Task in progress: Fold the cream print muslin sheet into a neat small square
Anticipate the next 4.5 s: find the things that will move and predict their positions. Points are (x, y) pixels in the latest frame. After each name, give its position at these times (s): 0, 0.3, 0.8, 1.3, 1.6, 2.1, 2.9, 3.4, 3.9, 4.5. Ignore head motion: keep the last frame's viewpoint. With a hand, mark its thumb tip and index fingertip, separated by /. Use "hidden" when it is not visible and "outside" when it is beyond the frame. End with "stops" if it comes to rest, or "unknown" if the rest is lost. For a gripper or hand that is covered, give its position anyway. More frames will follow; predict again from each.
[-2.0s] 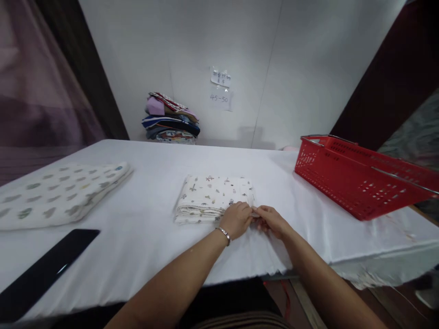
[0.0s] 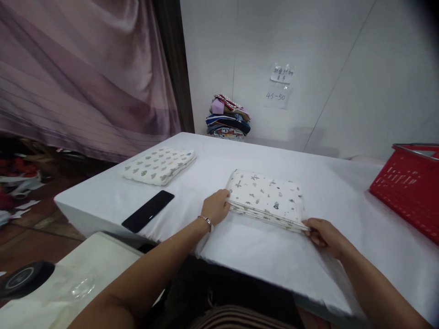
left hand: (225, 201)/(230, 196) (225, 205)/(228, 201) (228, 205)/(233, 198) (225, 204)/(230, 203) (230, 203)/(232, 203) (234, 200)/(231, 203) (232, 205)/(235, 208) (229, 202)/(234, 206) (227, 205)/(233, 207) (228, 208)/(231, 206)

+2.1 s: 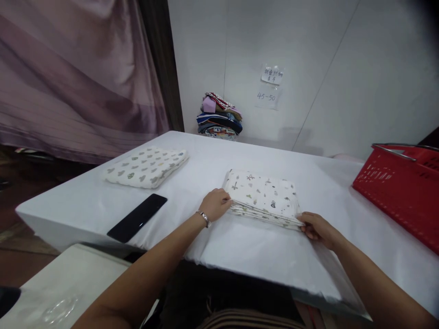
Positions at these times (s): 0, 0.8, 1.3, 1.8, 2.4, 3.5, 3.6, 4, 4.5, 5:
left hand: (232, 201)/(229, 204) (230, 206)/(233, 209) (227, 204)/(232, 207) (224, 207)/(231, 208) (226, 210)/(229, 208) (244, 194)/(242, 189) (245, 197)/(244, 188) (242, 201)/(242, 191) (240, 200)/(241, 192) (253, 205)/(254, 192)

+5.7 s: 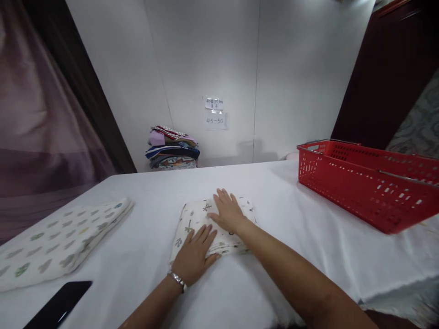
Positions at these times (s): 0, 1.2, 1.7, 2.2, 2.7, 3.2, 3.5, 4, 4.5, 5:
left hand: (218, 255)/(218, 232) (207, 218)/(200, 207) (239, 203)/(238, 205) (249, 200)/(244, 204) (245, 200)/(245, 203) (245, 198)/(245, 204) (247, 191)/(244, 195) (246, 197)/(246, 197) stops
right hand: (210, 217)/(215, 199) (224, 218)/(230, 205) (253, 202)/(250, 202) (251, 203)/(248, 205) (251, 203)/(249, 206) (251, 204)/(248, 206) (252, 204)/(249, 205) (251, 204)/(244, 200) stops

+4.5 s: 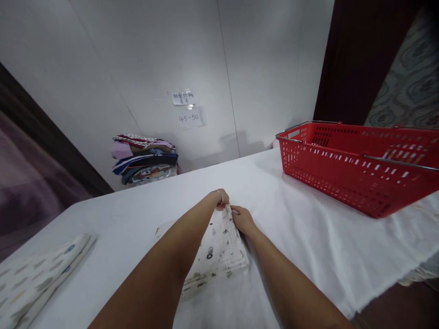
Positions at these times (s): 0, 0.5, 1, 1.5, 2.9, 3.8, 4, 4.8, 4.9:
cream muslin sheet with small mixed prints: (202, 249) (202, 250) (202, 250) (202, 250) (196, 254) (197, 253) (196, 253) stops
right hand: (233, 213)/(225, 207) (233, 213)/(226, 206) (233, 214)/(227, 206) (233, 214)/(225, 208) (238, 216)/(231, 211) (238, 218)/(231, 214) (238, 218)/(232, 215) (218, 248)/(212, 240) (218, 248)/(212, 240)

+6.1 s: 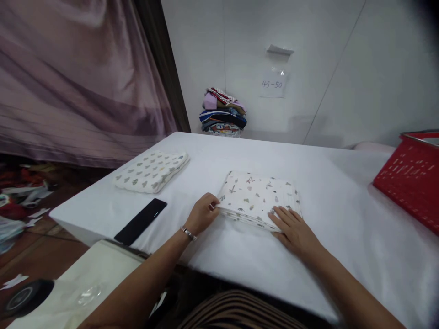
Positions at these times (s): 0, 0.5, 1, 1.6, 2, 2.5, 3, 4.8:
cream muslin sheet with small mixed prints: (259, 199) (259, 199) (258, 199) (256, 198) (255, 199) (254, 199) (255, 200) (253, 181)
left hand: (216, 209)/(219, 207) (221, 210)/(227, 204) (225, 210)/(230, 209) (229, 211)/(232, 207) (252, 217)/(256, 202) (251, 219)/(255, 203) (251, 195)/(249, 182) unknown
right hand: (275, 232)/(269, 214) (275, 233)/(269, 215) (277, 230)/(270, 215) (277, 231)/(266, 220) (278, 235)/(266, 223) (258, 189)/(263, 177) (258, 192)/(263, 182) (286, 182)/(300, 181)

